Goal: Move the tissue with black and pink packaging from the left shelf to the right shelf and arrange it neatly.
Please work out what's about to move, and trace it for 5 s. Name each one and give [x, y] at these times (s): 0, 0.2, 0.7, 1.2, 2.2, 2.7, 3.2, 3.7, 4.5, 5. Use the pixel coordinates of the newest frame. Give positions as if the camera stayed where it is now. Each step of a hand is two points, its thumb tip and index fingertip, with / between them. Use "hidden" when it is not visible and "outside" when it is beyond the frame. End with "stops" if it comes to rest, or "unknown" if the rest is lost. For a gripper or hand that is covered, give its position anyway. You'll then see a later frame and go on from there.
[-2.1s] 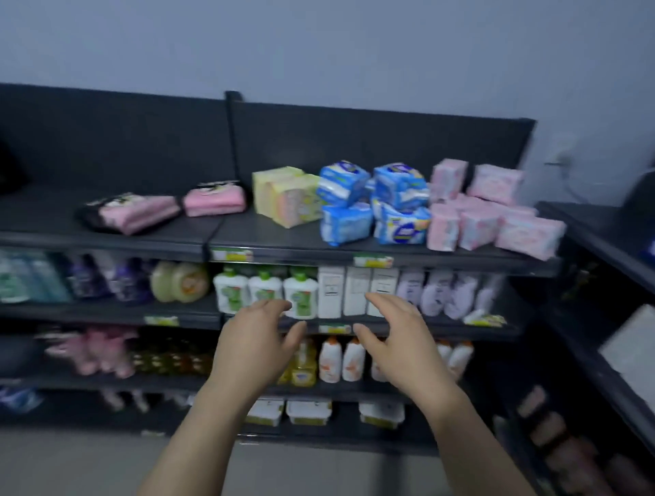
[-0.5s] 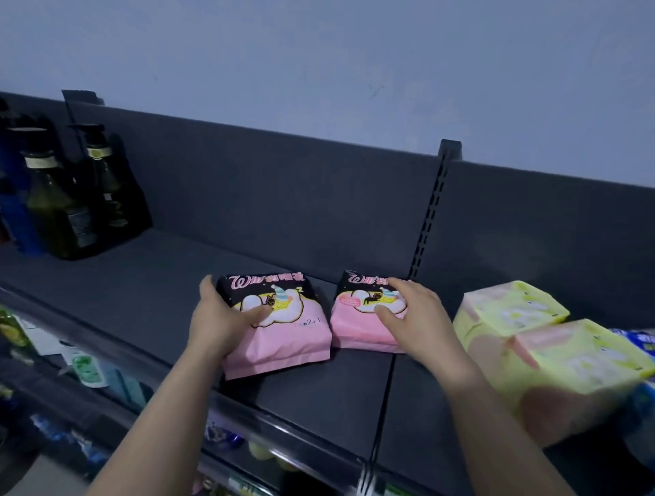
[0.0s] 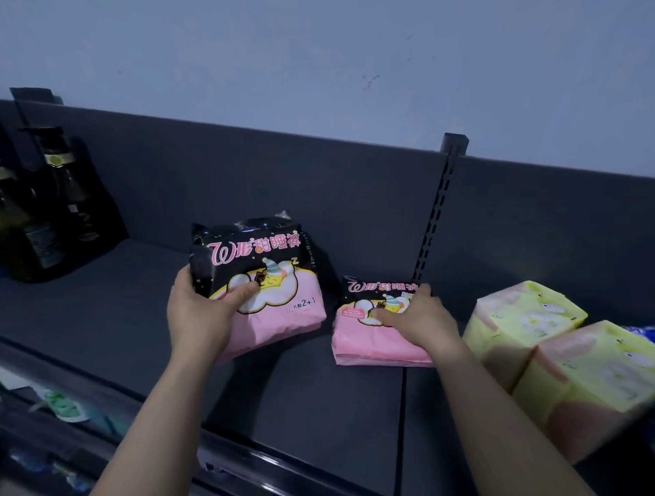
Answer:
black and pink tissue pack: [261, 286] [251, 273] [281, 267] [568, 461] hidden hidden hidden hidden hidden hidden
black and pink tissue pack: [379, 322] [377, 322] [426, 342] outside hidden hidden hidden hidden hidden hidden
left hand: [255, 286]/[221, 264] [247, 275]/[213, 249] [276, 270]/[249, 233] [556, 464]/[525, 371] unknown
right hand: [372, 312]/[419, 292] [368, 314]/[417, 270] [409, 346]/[498, 278] unknown

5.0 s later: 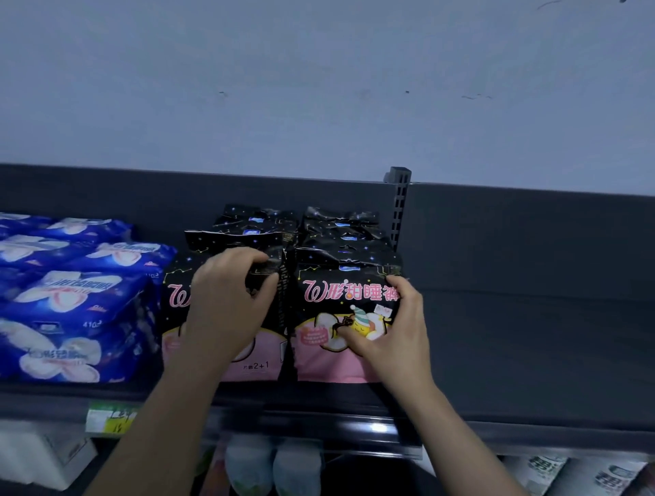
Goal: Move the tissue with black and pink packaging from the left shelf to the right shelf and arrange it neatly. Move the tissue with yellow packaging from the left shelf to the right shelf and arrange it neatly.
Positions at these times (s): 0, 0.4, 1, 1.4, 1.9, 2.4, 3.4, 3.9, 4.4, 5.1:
left hand: [274, 274]/[265, 264] [280, 289]/[274, 276] [240, 347]/[230, 324] outside unknown
right hand: [340, 332]/[383, 276] [337, 336]/[386, 280] [295, 349]/[292, 314] [58, 488]/[60, 443] unknown

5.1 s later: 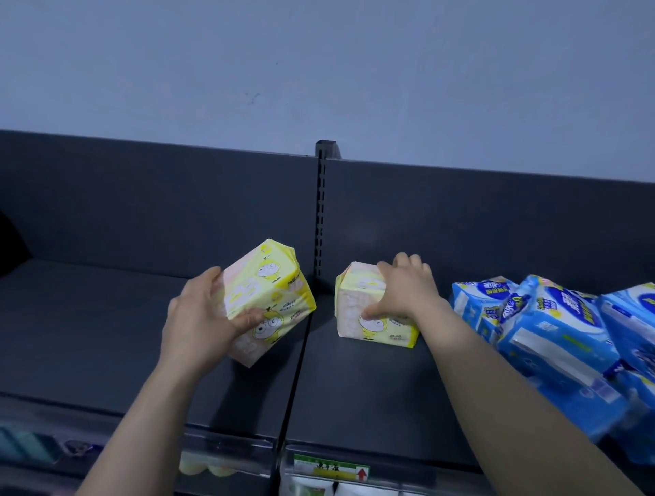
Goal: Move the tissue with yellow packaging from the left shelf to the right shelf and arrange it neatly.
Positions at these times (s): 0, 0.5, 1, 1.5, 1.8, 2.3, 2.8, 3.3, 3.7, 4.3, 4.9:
yellow tissue pack: [264, 301] [268, 291] [375, 366] hidden hidden hidden hidden hidden hidden hidden hidden
yellow tissue pack: [376, 305] [376, 328] [502, 451] hidden hidden hidden hidden hidden hidden hidden hidden
left hand: [262, 310]/[219, 267] [265, 308]/[222, 261] [367, 380]/[325, 298] unknown
right hand: [361, 316]/[379, 272] [362, 341]/[384, 282] outside/[529, 387] unknown

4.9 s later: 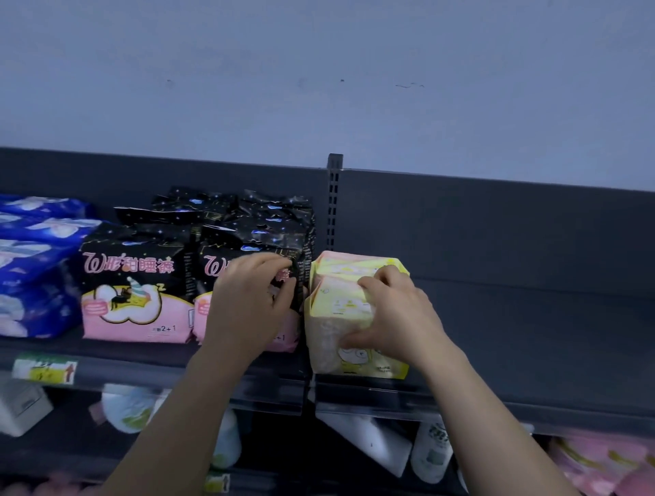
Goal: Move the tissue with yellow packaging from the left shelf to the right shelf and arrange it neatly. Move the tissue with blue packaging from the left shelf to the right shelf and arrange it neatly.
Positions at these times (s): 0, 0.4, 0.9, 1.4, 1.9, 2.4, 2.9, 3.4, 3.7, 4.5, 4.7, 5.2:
yellow tissue pack: [355, 325] [350, 325] [376, 330] stops
left hand: [288, 278]/[286, 268] [291, 296]/[286, 281] [214, 345]/[200, 327] unknown
right hand: [337, 342]/[356, 286] [332, 331]/[352, 291] [265, 348]/[264, 311] outside unknown

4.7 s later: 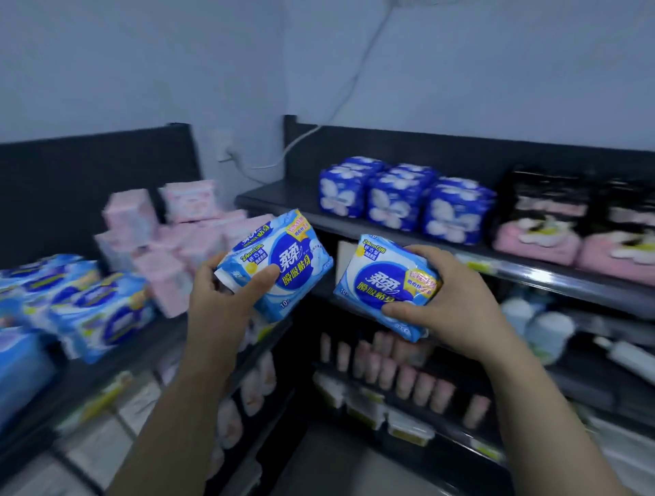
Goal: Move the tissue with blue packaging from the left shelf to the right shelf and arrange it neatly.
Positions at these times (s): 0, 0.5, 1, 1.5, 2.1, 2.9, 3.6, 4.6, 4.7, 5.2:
light blue tissue pack: [274, 264] [589, 282] outside outside outside outside outside outside outside hidden
light blue tissue pack: [389, 286] outside outside outside outside outside outside outside outside hidden
left hand: [282, 274]/[246, 256] [603, 289]/[558, 266] outside outside outside outside outside outside outside outside/[649, 421]
right hand: [383, 315]/[399, 255] outside outside outside outside outside outside outside outside outside/[651, 351]

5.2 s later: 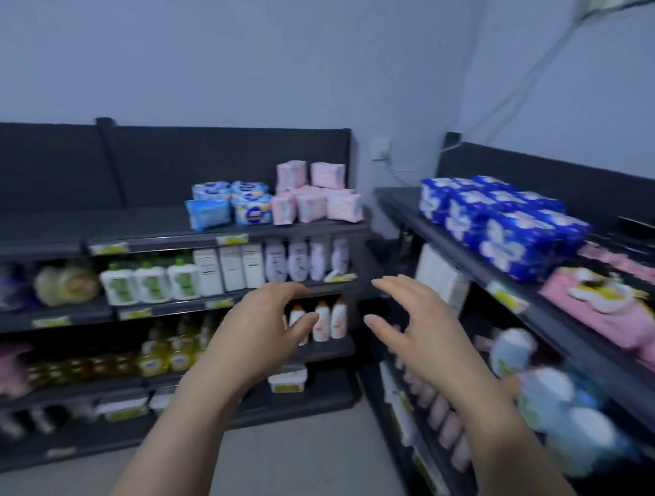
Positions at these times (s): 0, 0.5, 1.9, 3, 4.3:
light blue tissue pack: [209, 213] [209, 213] [192, 196] [251, 177] outside
light blue tissue pack: [253, 210] [253, 210] [248, 209] [290, 192] outside
left hand: [317, 310]/[310, 284] [188, 265]/[179, 247] [195, 202]/[184, 191] [242, 181]/[241, 174] outside
right hand: [368, 317]/[371, 283] [241, 265]/[242, 241] [244, 218]/[249, 193] [272, 196]/[289, 188] outside

